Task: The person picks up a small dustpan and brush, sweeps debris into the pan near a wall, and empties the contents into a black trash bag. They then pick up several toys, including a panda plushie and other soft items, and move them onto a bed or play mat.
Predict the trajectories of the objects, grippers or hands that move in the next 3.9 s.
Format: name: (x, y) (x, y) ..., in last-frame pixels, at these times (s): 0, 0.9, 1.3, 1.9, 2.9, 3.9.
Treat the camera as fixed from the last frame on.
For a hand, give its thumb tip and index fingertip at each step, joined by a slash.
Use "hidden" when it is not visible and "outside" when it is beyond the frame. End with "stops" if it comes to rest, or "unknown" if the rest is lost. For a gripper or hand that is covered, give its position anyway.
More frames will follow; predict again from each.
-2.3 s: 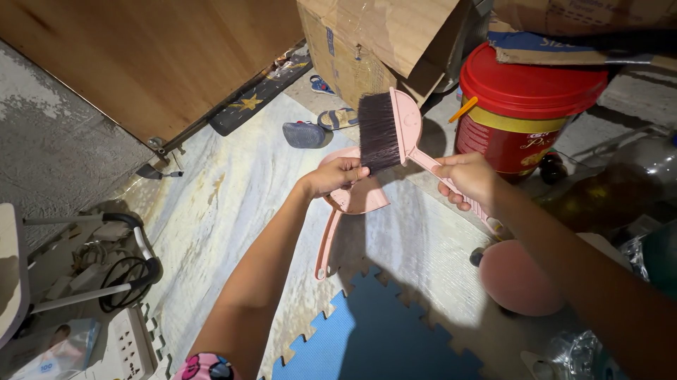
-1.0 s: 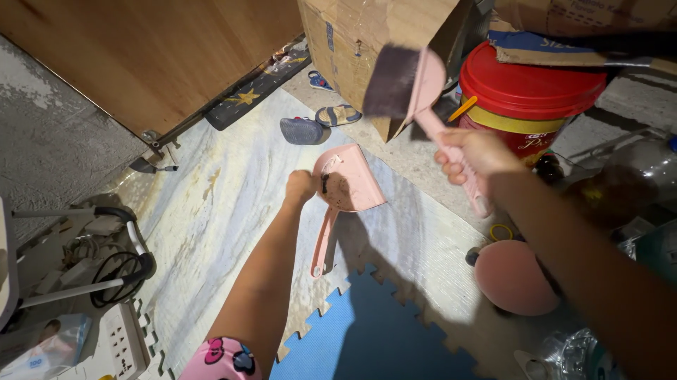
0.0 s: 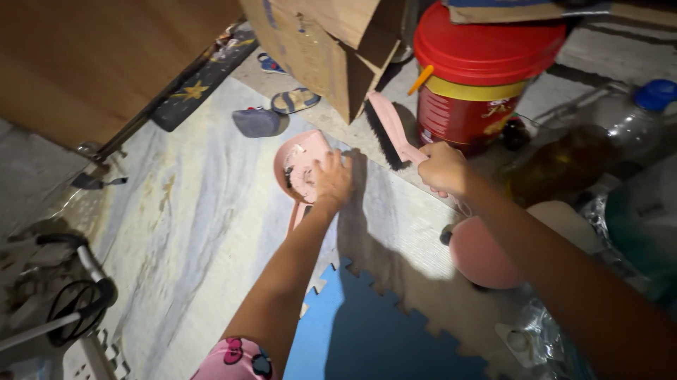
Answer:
pink hand brush: (394, 135) (423, 113) (417, 114) (410, 125) (367, 185) (377, 245)
pink and white panda plushie: (499, 249) (499, 249) (499, 249) (499, 249) (521, 242) (421, 181)
left hand: (354, 188)/(346, 156) (428, 153)/(428, 151) (356, 168)/(360, 151) (302, 194)/(304, 161) (356, 194)/(354, 191) (413, 166)/(385, 131)
right hand: (427, 166)/(415, 159) (460, 159)/(447, 150) (444, 160)/(435, 150) (407, 171)/(410, 166) (445, 230)/(462, 202) (477, 203)/(476, 201)

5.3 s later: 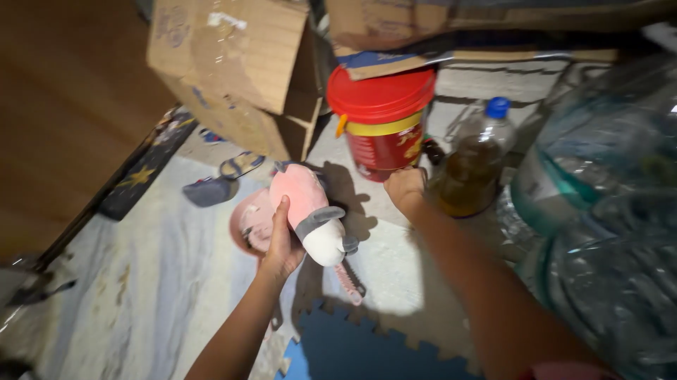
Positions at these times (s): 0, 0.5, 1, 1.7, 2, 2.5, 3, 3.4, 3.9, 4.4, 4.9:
pink and white panda plushie: (308, 213) (345, 190) (305, 199) (298, 200) (342, 187) (356, 151) (335, 172) (325, 174) (303, 182) (284, 195) (310, 217)
dark sauce bottle with yellow top: (433, 151) (433, 151) (433, 151) (433, 151) (431, 148) (428, 144) (426, 140) (399, 183) (362, 128) (365, 62) (369, 85)
left hand: (282, 197)/(303, 194) (315, 191)/(341, 197) (272, 191)/(305, 190) (262, 198)/(303, 197) (302, 188)/(337, 190) (306, 166)/(327, 163) (285, 182)/(311, 180) (275, 178)/(303, 173) (259, 175)/(291, 167) (256, 185)/(276, 184) (283, 201)/(281, 204)
right hand: (397, 188)/(396, 187) (418, 187)/(423, 186) (383, 156)/(384, 150) (338, 150)/(344, 142) (410, 135)/(415, 131) (427, 142)/(428, 139) (415, 152)/(423, 144) (393, 173)/(400, 176) (337, 144)/(367, 126) (359, 87)/(378, 55) (399, 232)/(400, 226)

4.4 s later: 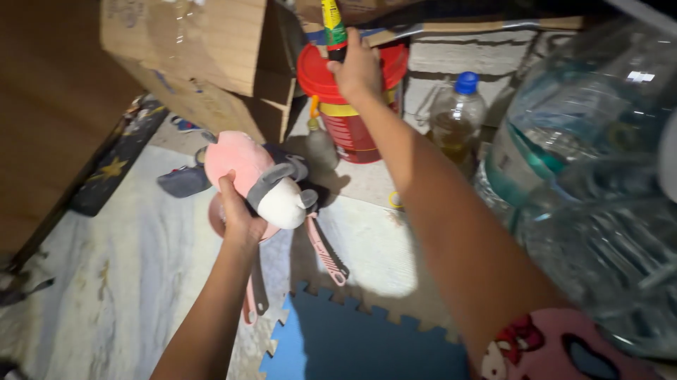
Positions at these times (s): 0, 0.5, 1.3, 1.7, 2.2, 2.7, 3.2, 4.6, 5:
pink hand brush: (323, 249) (323, 249) (323, 249) (323, 249) (284, 202) (216, 204) (187, 210) (172, 214) (146, 240)
pink dustpan: (220, 215) (220, 215) (220, 215) (220, 215) (220, 215) (220, 215) (220, 215) (241, 211) (223, 220)
pink and white panda plushie: (254, 179) (279, 199) (208, 217) (214, 245) (215, 258) (185, 257) (186, 243) (205, 266) (205, 291)
dark sauce bottle with yellow top: (335, 37) (344, 60) stops
left hand: (230, 171)/(253, 169) (259, 186)/(259, 189) (177, 209)/(193, 206) (183, 234)/(192, 235) (182, 248)/(195, 250) (139, 256)/(191, 238) (139, 247)/(205, 225) (247, 263)/(259, 258) (252, 300)/(265, 275)
right hand: (331, 64)/(348, 29) (381, 211)/(382, 205) (283, 193)/(278, 191) (295, 237)/(314, 223) (307, 222)/(313, 218) (274, 208)/(269, 217) (233, 232)/(243, 233) (216, 249)/(230, 244) (220, 280)/(226, 261)

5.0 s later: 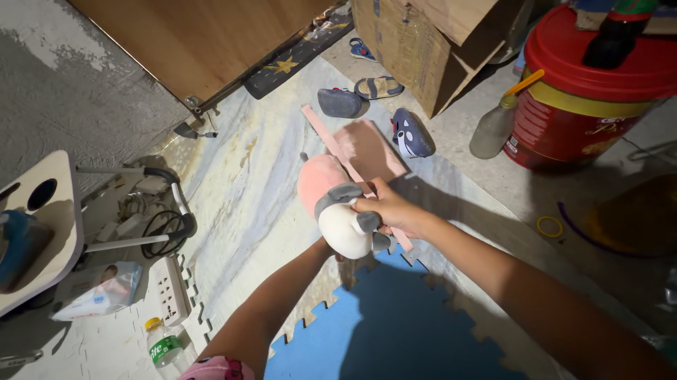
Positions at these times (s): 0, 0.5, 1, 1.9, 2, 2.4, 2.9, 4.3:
pink hand brush: (328, 139) (241, 55) hidden hidden hidden hidden hidden hidden
pink dustpan: (365, 153) (326, 114) outside hidden hidden hidden hidden hidden
pink and white panda plushie: (336, 206) (309, 169) outside hidden hidden hidden hidden hidden
left hand: (360, 235)/(377, 220) (323, 206)/(326, 206) (174, 173)/(212, 164) unknown
right hand: (356, 205)/(361, 191) (325, 153)/(334, 156) outside/(117, 45) unknown

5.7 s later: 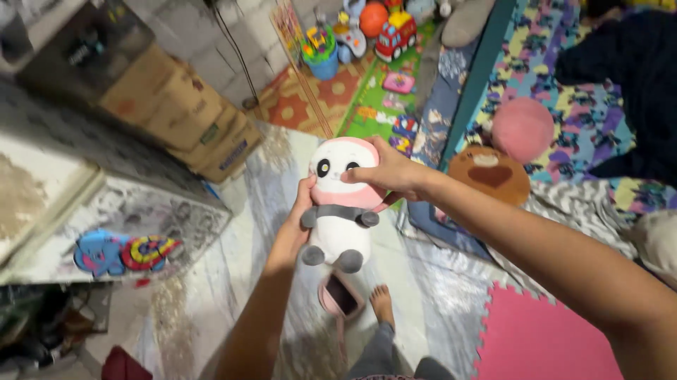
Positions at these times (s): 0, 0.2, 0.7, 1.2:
pink and white panda plushie: (343, 203) (343, 121) outside outside
left hand: (306, 172)/(331, 170) (307, 107)/(299, 98) (307, 34)/(304, 18) outside
right hand: (344, 177)/(360, 144) (338, 120)/(354, 71) outside outside

